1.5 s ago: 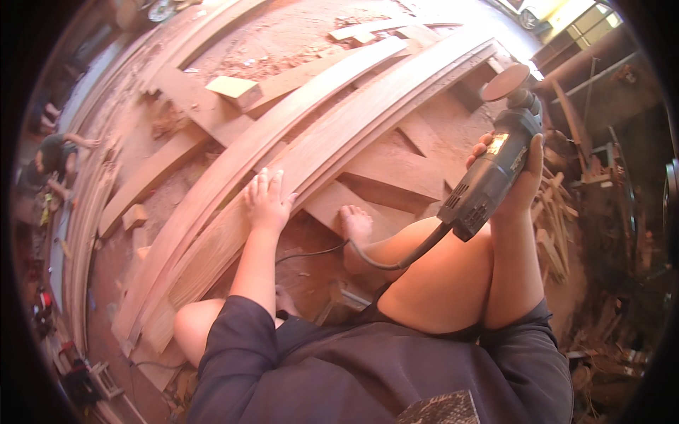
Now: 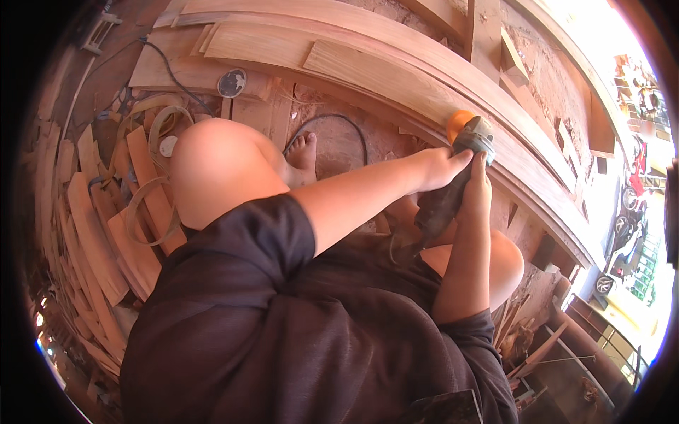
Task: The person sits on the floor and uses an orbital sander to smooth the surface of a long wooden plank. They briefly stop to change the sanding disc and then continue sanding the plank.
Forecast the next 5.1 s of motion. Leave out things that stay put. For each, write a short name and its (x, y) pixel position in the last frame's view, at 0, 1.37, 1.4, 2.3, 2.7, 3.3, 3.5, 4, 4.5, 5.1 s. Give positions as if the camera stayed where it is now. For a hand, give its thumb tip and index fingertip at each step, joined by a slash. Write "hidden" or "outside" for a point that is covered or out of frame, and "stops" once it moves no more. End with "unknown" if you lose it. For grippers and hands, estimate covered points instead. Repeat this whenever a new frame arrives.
dark corded sander with orange disc: (453, 178) (420, 152) (409, 148) (458, 181) (359, 99) (453, 159) (448, 159) (351, 92) (451, 162) (368, 105)
left hand: (471, 152)/(450, 159) (436, 114)/(423, 138) (418, 105)/(409, 130) (483, 146)/(460, 164) (357, 56)/(367, 91) (470, 121)/(457, 142) (472, 118)/(448, 132) (333, 48)/(346, 75) (476, 122)/(451, 141) (353, 62)/(361, 87)
right hand: (486, 152)/(460, 155) (444, 117)/(423, 130) (428, 108)/(410, 125) (490, 153)/(465, 158) (363, 56)/(363, 83) (479, 129)/(458, 136) (478, 127)/(455, 130) (340, 49)/(352, 76) (482, 129)/(457, 133) (362, 63)/(368, 90)

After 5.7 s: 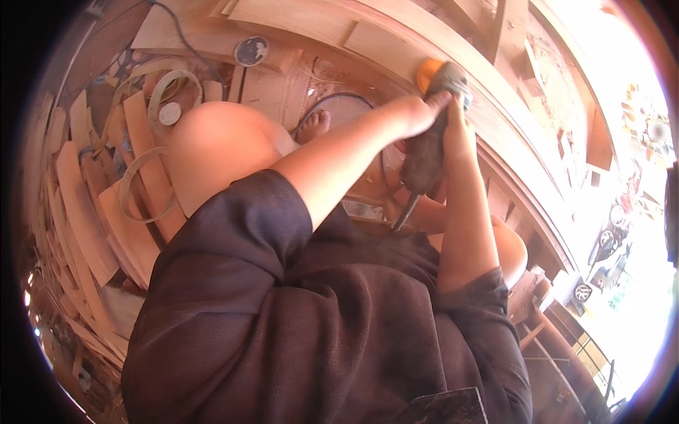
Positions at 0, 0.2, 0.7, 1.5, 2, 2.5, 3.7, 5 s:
dark corded sander with orange disc: (433, 130) (381, 93) (465, 171) (393, 100) (477, 178) (382, 83) (416, 96) (476, 170)
left hand: (449, 92)/(427, 113) (381, 49)/(382, 76) (485, 143)/(470, 150) (383, 61)/(387, 82) (506, 150)/(478, 156) (375, 37)/(380, 65) (412, 56)/(408, 79) (495, 140)/(475, 153)
right hand: (457, 94)/(436, 108) (389, 49)/(385, 77) (492, 145)/(471, 149) (396, 59)/(395, 84) (510, 154)/(484, 149) (384, 38)/(383, 66) (422, 55)/(420, 80) (502, 145)/(480, 146)

